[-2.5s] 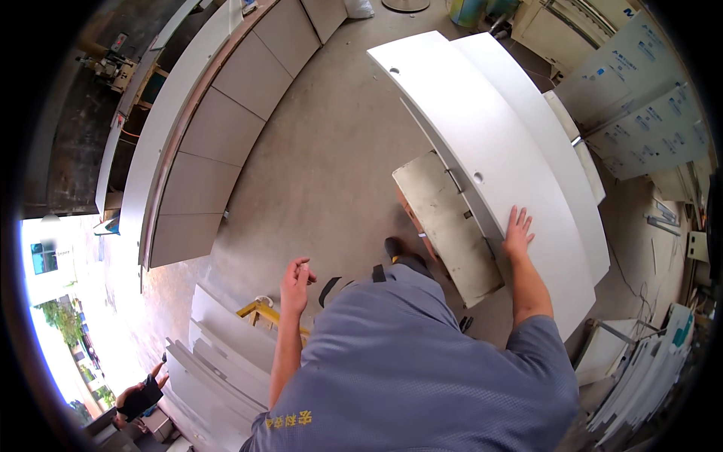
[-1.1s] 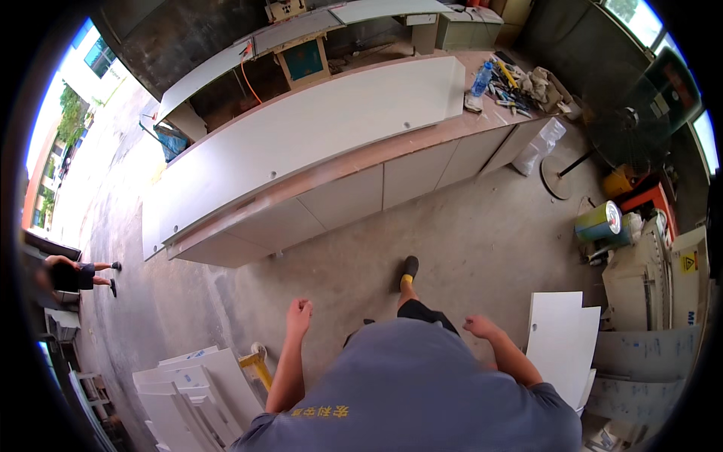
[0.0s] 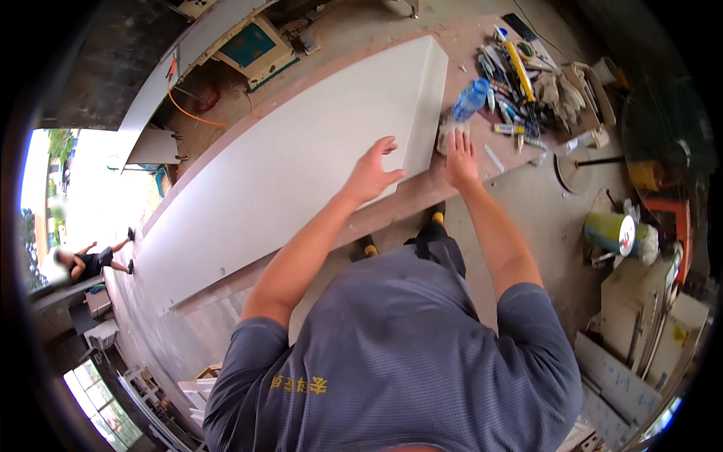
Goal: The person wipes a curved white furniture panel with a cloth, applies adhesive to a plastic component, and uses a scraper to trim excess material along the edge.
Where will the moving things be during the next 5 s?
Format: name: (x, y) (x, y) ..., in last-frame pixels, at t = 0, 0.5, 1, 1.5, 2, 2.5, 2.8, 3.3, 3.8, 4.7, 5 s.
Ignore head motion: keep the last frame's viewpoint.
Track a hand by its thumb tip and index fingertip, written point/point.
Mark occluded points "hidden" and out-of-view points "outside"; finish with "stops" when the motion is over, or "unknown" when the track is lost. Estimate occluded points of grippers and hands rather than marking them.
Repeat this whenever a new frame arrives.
blue plastic bottle: (470, 99) (468, 105) (463, 112) (423, 157) (416, 179) (373, 204) (350, 218) (268, 322) (236, 335) (210, 268) (215, 232)
crumpled beige cloth: (451, 136) (489, 163) (526, 126) (428, 125) (429, 135) (409, 155) (407, 128) (296, 194) (359, 131) (258, 239) (365, 177)
left hand: (402, 171)/(390, 139) (475, 123)/(455, 91) (469, 142)/(455, 104) (429, 183)/(400, 154) (431, 186)/(399, 161) (407, 182)/(394, 156) (369, 226)/(342, 209) (296, 323)/(271, 311) (262, 339)/(240, 328) (237, 269)/(214, 261) (235, 230)/(218, 227)
right hand: (449, 160)/(452, 135) (480, 180)/(474, 175) (529, 136)/(515, 117) (435, 107)/(422, 121) (437, 113)/(427, 131) (398, 164)/(389, 140) (416, 110)/(402, 113) (301, 204)/(302, 176) (358, 129)/(381, 108) (270, 254)/(269, 226) (374, 184)/(391, 157)

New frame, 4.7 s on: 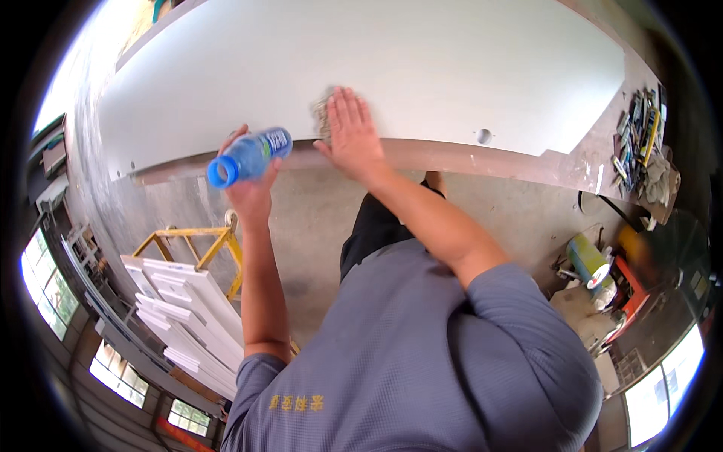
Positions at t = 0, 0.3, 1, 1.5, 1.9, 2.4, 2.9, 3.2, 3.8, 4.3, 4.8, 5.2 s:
blue plastic bottle: (251, 156) (277, 82) (278, 78) (276, 82) (276, 82) (276, 82) (276, 82) (276, 82) (276, 82) (290, 69) (202, 149) (243, 155)
crumpled beige cloth: (333, 115) (524, 124) (472, 115) (520, 129) (557, 90) (594, 44) (595, 41) (563, 16) outside outside (173, 46) (255, 25)
left hand: (278, 155)/(239, 131) (292, 87)/(258, 72) (288, 87)/(264, 82) (400, 70)/(380, 40) (400, 45)/(381, 18) (397, 49)/(376, 21) (407, 48)/(390, 19) (401, 52)/(381, 22) (428, 74)/(419, 42) (338, 89)/(311, 58) (252, 152)/(224, 133) (287, 171)/(253, 135)
right hand: (325, 138)/(340, 96) (508, 126)/(543, 116) (465, 122)/(492, 99) (505, 133)/(535, 124) (538, 88)/(570, 87) (579, 31)/(602, 39) (587, 30)/(602, 36) (551, 15)/(572, 12) unknown

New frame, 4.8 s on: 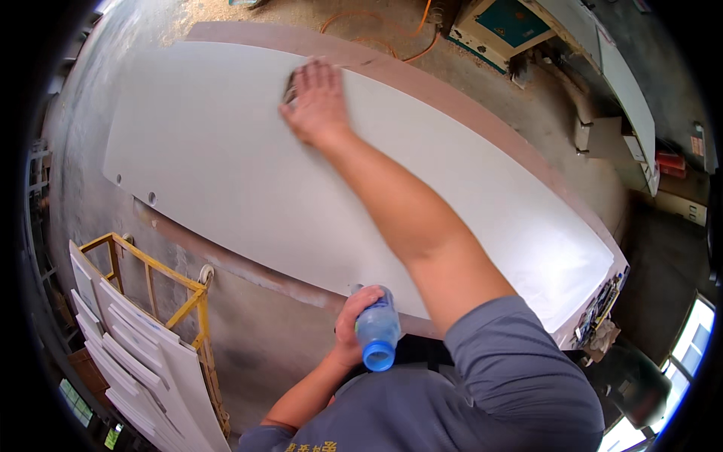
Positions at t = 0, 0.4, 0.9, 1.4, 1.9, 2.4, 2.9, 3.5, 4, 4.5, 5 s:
blue plastic bottle: (376, 325) (416, 344) (458, 378) (297, 423) (158, 380) (88, 299) (82, 203) (91, 175) (114, 185) (127, 231) (91, 260)
crumpled beige cloth: (300, 87) (422, 166) (565, 277) (409, 261) (222, 201) (141, 170) (195, 39) (194, 43) (330, 71) (487, 252) (158, 148)
left hand: (395, 325)/(377, 299) (418, 349)/(409, 315) (455, 375)/(449, 347) (331, 405)/(296, 383) (192, 372)/(161, 353) (114, 301)/(97, 283) (101, 219)/(96, 192) (105, 193)/(105, 166) (129, 202)/(124, 169) (149, 250)/(139, 212) (115, 272)/(100, 238)
right hand: (282, 103)/(301, 65) (406, 186)/(415, 151) (558, 278)/(574, 270) (394, 278)/(414, 249) (215, 225)/(215, 186) (138, 194)/(139, 160) (184, 50)/(205, 21) (182, 57)/(203, 27) (310, 75)/(352, 57) (469, 238)/(500, 244) (152, 166)/(157, 137)

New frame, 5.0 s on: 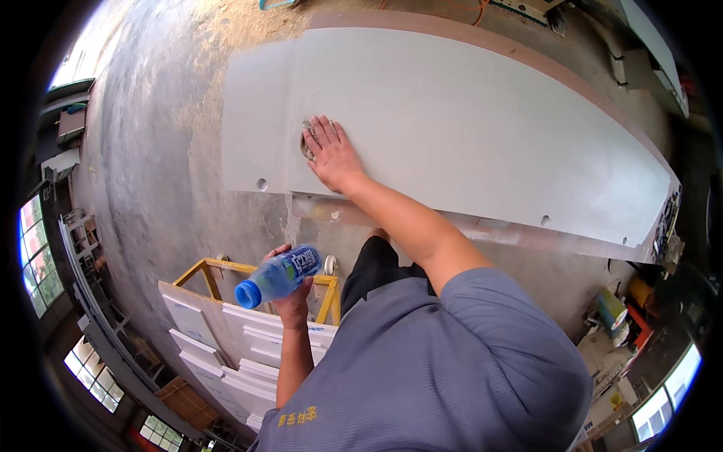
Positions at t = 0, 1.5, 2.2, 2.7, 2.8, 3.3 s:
blue plastic bottle: (278, 276) (317, 279) (570, 210) (646, 235) (642, 238) (660, 233)
crumpled beige cloth: (313, 140) (505, 207) (487, 336) (597, 200) (593, 199) (646, 230)
left hand: (314, 276)/(275, 249) (350, 271)/(318, 243) (550, 205)/(547, 178) (622, 226)/(627, 197) (618, 231)/(622, 203) (643, 232)/(647, 214)
right hand: (309, 160)/(307, 129) (500, 224)/(514, 196) (501, 328)/(492, 329) (586, 210)/(594, 192) (584, 208)/(593, 190) (640, 229)/(647, 224)

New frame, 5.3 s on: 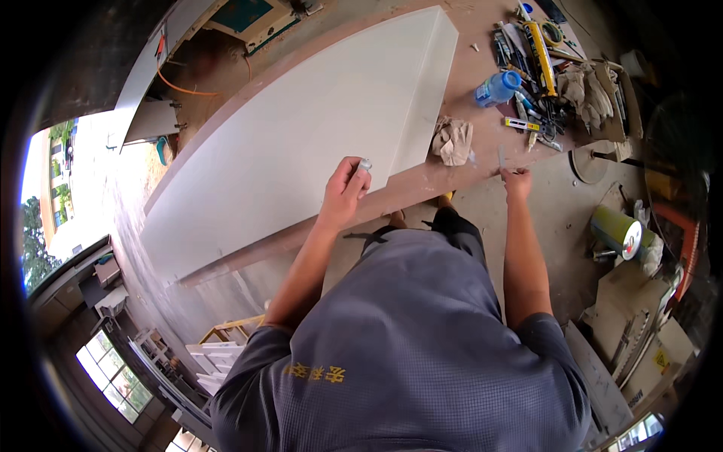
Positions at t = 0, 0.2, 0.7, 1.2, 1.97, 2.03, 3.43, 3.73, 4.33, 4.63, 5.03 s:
small silver adhesive tube: (363, 167) (326, 196) (321, 264) (319, 279) (308, 284) (311, 281) (295, 284) (292, 283) (284, 292) (284, 296) (286, 300)
flat metal scraper blade: (503, 164) (501, 168) (350, 270) (342, 288) (323, 280) (323, 280) (301, 306) (312, 294) (283, 310) (281, 315) (285, 319)
left hand: (363, 167)/(367, 167) (331, 193)/(341, 192) (343, 254)/(350, 236) (344, 266)/(351, 248) (338, 265)/(341, 240) (343, 261)/(342, 235) (335, 266)/(329, 237) (334, 267)/(325, 240) (325, 268)/(310, 250) (324, 276)/(312, 251) (326, 282)/(316, 255)
right hand: (502, 166)/(510, 166) (496, 170)/(497, 168) (392, 245)/(379, 233) (392, 252)/(383, 240) (393, 246)/(391, 227) (390, 243)/(383, 221) (388, 261)/(348, 255) (387, 257)/(353, 242) (365, 265)/(331, 255) (364, 270)/(330, 261) (368, 273)/(334, 264)

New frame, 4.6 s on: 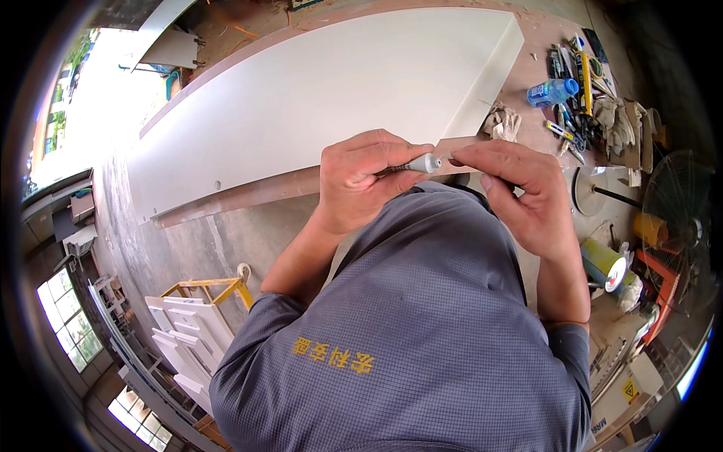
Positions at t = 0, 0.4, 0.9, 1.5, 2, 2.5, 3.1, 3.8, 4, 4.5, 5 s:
small silver adhesive tube: (417, 165) (423, 168) (423, 172) (382, 118) (309, 126) (304, 124) stops
flat metal scraper blade: (460, 162) (463, 165) (463, 171) (467, 174) (468, 156) (447, 143) stops
left hand: (429, 179)/(426, 144) (435, 184)/(429, 150) (433, 185)/(430, 156) (390, 124)/(391, 114) (315, 120)/(307, 123) (313, 113)/(301, 116) (313, 114)/(299, 116) unknown
right hand: (490, 175)/(461, 153) (494, 179)/(465, 157) (494, 187)/(468, 163) (489, 184)/(462, 164) (478, 161)/(468, 149) (462, 145)/(449, 139) stops

